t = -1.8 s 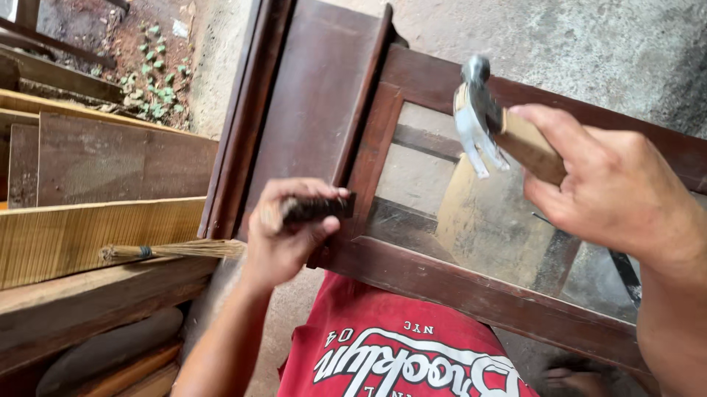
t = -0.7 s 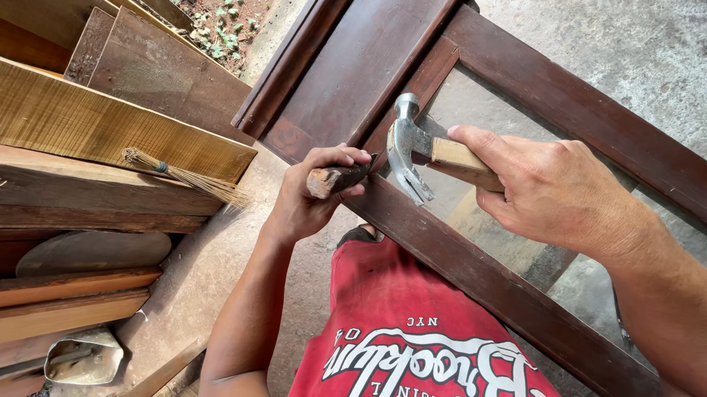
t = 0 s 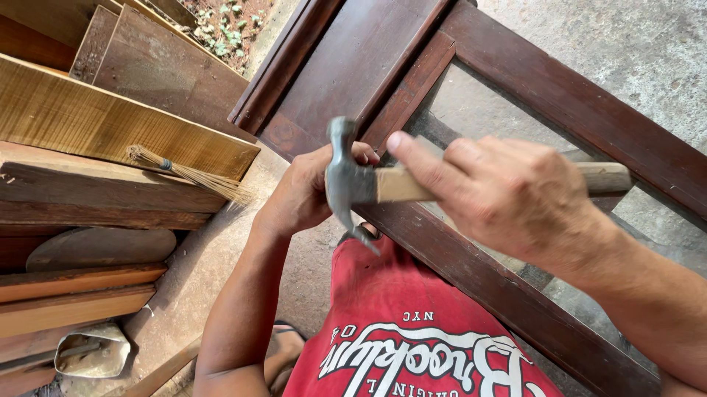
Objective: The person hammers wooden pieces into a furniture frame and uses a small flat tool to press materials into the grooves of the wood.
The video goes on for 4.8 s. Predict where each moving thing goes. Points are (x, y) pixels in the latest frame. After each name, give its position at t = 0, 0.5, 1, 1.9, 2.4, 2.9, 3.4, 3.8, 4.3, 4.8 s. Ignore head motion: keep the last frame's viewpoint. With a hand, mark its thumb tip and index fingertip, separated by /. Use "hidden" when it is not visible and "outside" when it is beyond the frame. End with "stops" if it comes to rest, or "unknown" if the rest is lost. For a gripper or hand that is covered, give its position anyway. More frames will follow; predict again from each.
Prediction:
claw hammer with wooden handle: (409, 184) (396, 177) (398, 165) (424, 135) (478, 145) (477, 143) (423, 134) (416, 149) (452, 151) (442, 148)
chisel with worn wooden handle: hidden hidden hidden (340, 139) (339, 154) (358, 140) (352, 146) (347, 152) (341, 158) (343, 168)
left hand: (363, 191)/(370, 156) (360, 183)/(370, 155) (361, 178)/(368, 157) (360, 174)/(362, 138) (356, 171)/(351, 142) (372, 167)/(369, 136) (370, 163)/(375, 124) (368, 162)/(372, 127) (363, 173)/(356, 142) (361, 184)/(359, 152)
right hand: (430, 182)/(395, 137) (437, 165)/(396, 127) (445, 152)/(399, 117) (451, 148)/(428, 99) (500, 162)/(482, 100) (501, 162)/(478, 97) (441, 147)/(419, 96) (444, 157)/(420, 95) (471, 170)/(450, 104) (467, 166)/(437, 99)

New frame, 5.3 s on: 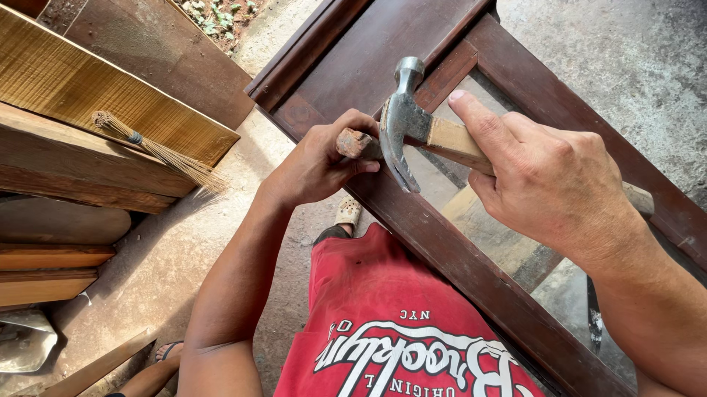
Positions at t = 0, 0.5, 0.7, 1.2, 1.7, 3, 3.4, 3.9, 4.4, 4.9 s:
claw hammer with wooden handle: (455, 142) (413, 166) (411, 158) (410, 166) (476, 146) (525, 171) (424, 143) (420, 149) (452, 130) (509, 138)
chisel with worn wooden handle: (360, 147) hidden hidden hidden (365, 138) (385, 145) hidden hidden hidden (377, 129)
left hand: (380, 170)/(379, 133) (373, 170)/(385, 140) (376, 165)/(389, 143) (375, 164)/(389, 142) (382, 163)/(385, 124) (415, 183)/(390, 128) (410, 182)/(389, 127) (411, 181)/(392, 134) (414, 176)/(400, 132) (402, 161)/(389, 129)
right hand: (479, 159)/(461, 93) (446, 157)/(414, 118) (452, 149)/(414, 110) (440, 153)/(420, 114) (493, 159)/(490, 105) (507, 193)/(508, 122) (462, 157)/(423, 93) (456, 156)/(419, 96) (477, 148)/(451, 94) (529, 171)/(507, 89)

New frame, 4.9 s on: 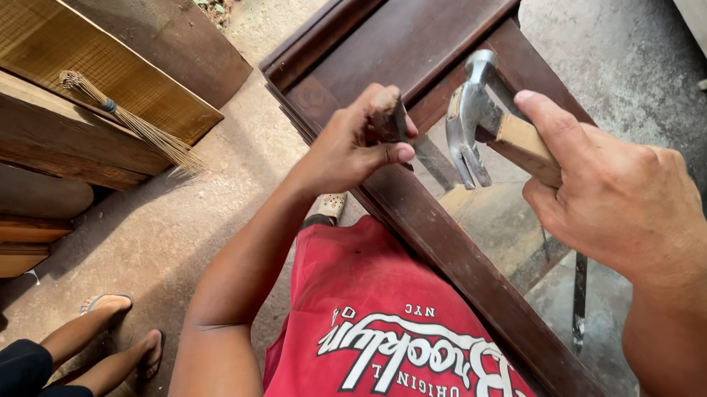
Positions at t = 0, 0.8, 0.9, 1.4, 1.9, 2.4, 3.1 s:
claw hammer with wooden handle: (521, 146) (497, 145) (478, 145) (473, 141) (461, 155) (465, 156) (472, 150)
chisel with worn wooden handle: (390, 121) (400, 134) (394, 137) hidden hidden hidden hidden
left hand: (411, 156)/(401, 123) (419, 168)/(414, 128) (420, 168)/(417, 124) (410, 169)/(413, 134) (412, 171)/(426, 137) (411, 172)/(424, 138) (409, 174)/(429, 141)
right hand: (534, 179)/(528, 97) (516, 176)/(502, 94) (491, 166)/(481, 102) (509, 155)/(495, 95) (500, 164)/(490, 109) (505, 169)/(495, 108) (493, 179)/(490, 133)

